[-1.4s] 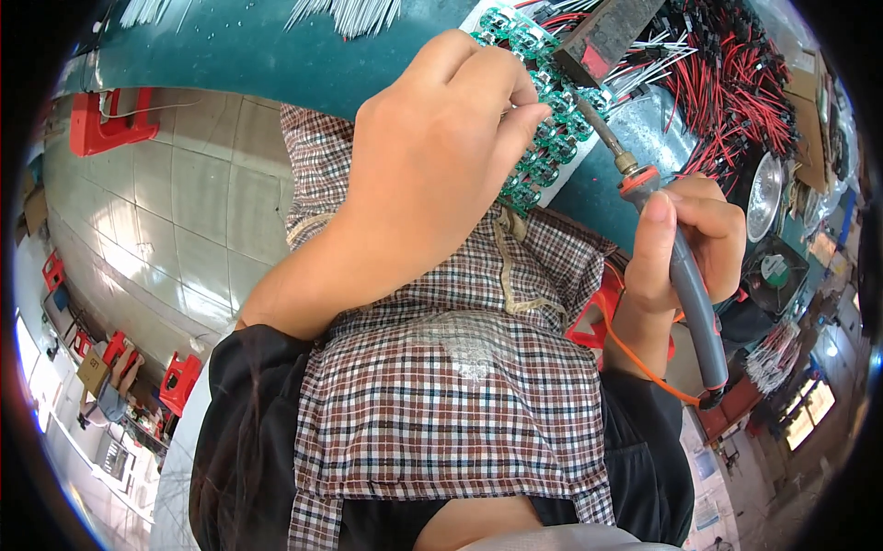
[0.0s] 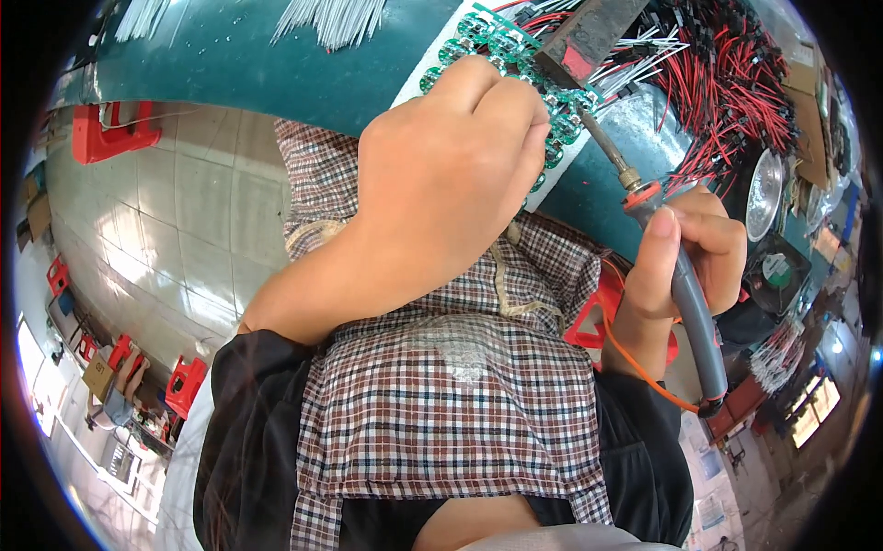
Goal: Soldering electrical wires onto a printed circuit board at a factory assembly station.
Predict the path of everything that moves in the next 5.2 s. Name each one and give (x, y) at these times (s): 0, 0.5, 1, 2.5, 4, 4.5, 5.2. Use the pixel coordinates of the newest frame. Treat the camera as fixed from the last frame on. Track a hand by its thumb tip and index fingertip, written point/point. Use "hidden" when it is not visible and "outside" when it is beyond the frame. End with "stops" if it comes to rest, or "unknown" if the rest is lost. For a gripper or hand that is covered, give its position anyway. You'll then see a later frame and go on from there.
gray and orange soldering iron: (671, 248) (661, 237) (657, 265) (631, 267) (619, 282) (617, 292) (602, 311)
thin solder wire: (549, 118) (561, 113) (543, 137) (526, 156) (531, 163) (504, 184) (503, 186)
left hand: (524, 127)/(526, 119) (540, 123)/(537, 115) (516, 142)/(527, 134) (502, 169)/(504, 165) (507, 170)/(507, 165) (482, 196)/(482, 192) (482, 190)/(484, 187)
right hand: (650, 203)/(675, 218) (639, 191)/(667, 204) (639, 224)/(671, 236) (609, 218)/(639, 235) (591, 242)/(621, 251) (592, 259)/(626, 270) (579, 274)/(612, 283)

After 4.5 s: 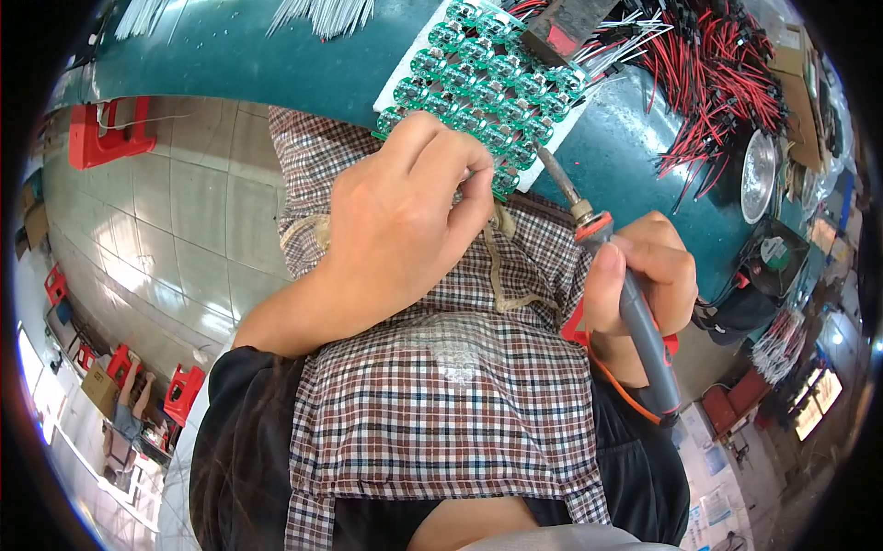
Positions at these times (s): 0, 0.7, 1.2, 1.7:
gray and orange soldering iron: (615, 270) (600, 291) (592, 283) (595, 304)
thin solder wire: (495, 167) (495, 168) (500, 164) (486, 190)
left hand: (475, 180)/(474, 174) (474, 174)/(476, 169) (482, 178)/(479, 172) (465, 197)/(464, 194)
right hand: (588, 238)/(623, 247) (575, 254)/(610, 261) (571, 244)/(597, 254) (573, 268)/(606, 276)

